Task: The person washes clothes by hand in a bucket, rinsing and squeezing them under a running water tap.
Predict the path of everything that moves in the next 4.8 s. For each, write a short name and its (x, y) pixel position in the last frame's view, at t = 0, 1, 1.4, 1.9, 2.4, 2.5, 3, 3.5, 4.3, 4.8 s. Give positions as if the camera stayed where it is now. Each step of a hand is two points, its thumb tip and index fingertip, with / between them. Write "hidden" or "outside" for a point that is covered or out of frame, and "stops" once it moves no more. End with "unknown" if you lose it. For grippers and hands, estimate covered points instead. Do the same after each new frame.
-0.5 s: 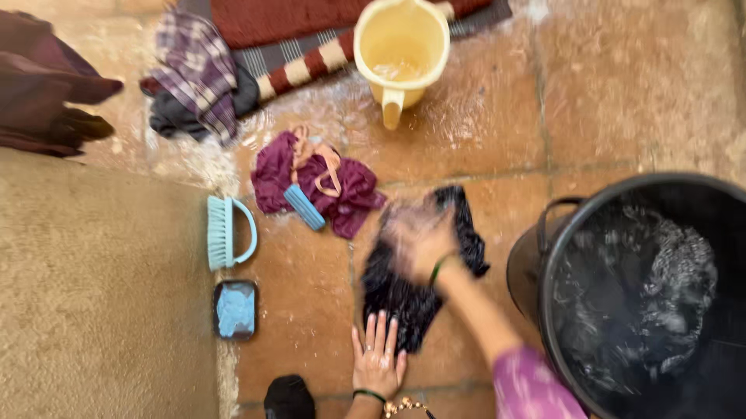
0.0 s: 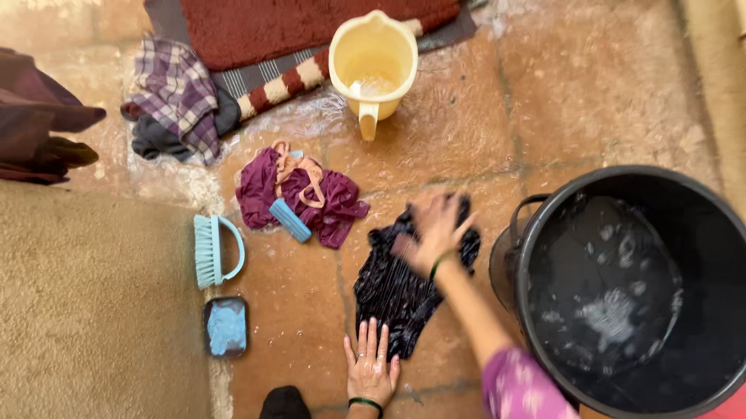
small black garment: (408, 279) (414, 301) (429, 394) outside outside outside (605, 298) (542, 290) (558, 282) (582, 264)
left hand: (396, 354)/(384, 322) (398, 258)/(402, 258) (418, 375)/(413, 365) outside/(443, 410) outside/(489, 389) (545, 401)/(524, 361) (562, 263)/(576, 241) (532, 253)/(529, 234) (519, 278)/(525, 255) (538, 265)/(551, 230)
right hand: (395, 253)/(414, 205) (436, 274)/(416, 272) (444, 304)/(434, 320) (476, 373)/(456, 383) outside/(598, 412) outside (625, 298)/(635, 271) (542, 266)/(556, 249) (552, 285)/(561, 251) (559, 274)/(583, 250)

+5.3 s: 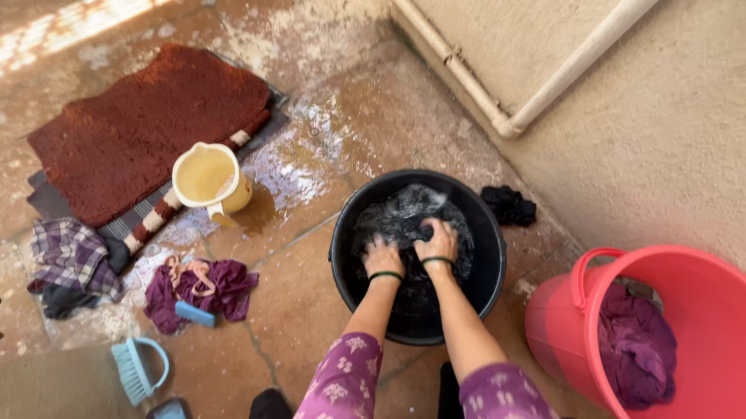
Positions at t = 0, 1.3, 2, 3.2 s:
small black garment: (415, 236) (389, 337) (389, 385) (517, 233)
left hand: (395, 261)/(393, 245) (362, 294)/(380, 301) (383, 331)/(390, 341) (380, 294)/(348, 281)
right hand: (418, 248)/(425, 224) (404, 298)/(399, 295) (390, 342)/(391, 344) (390, 341)/(385, 331)

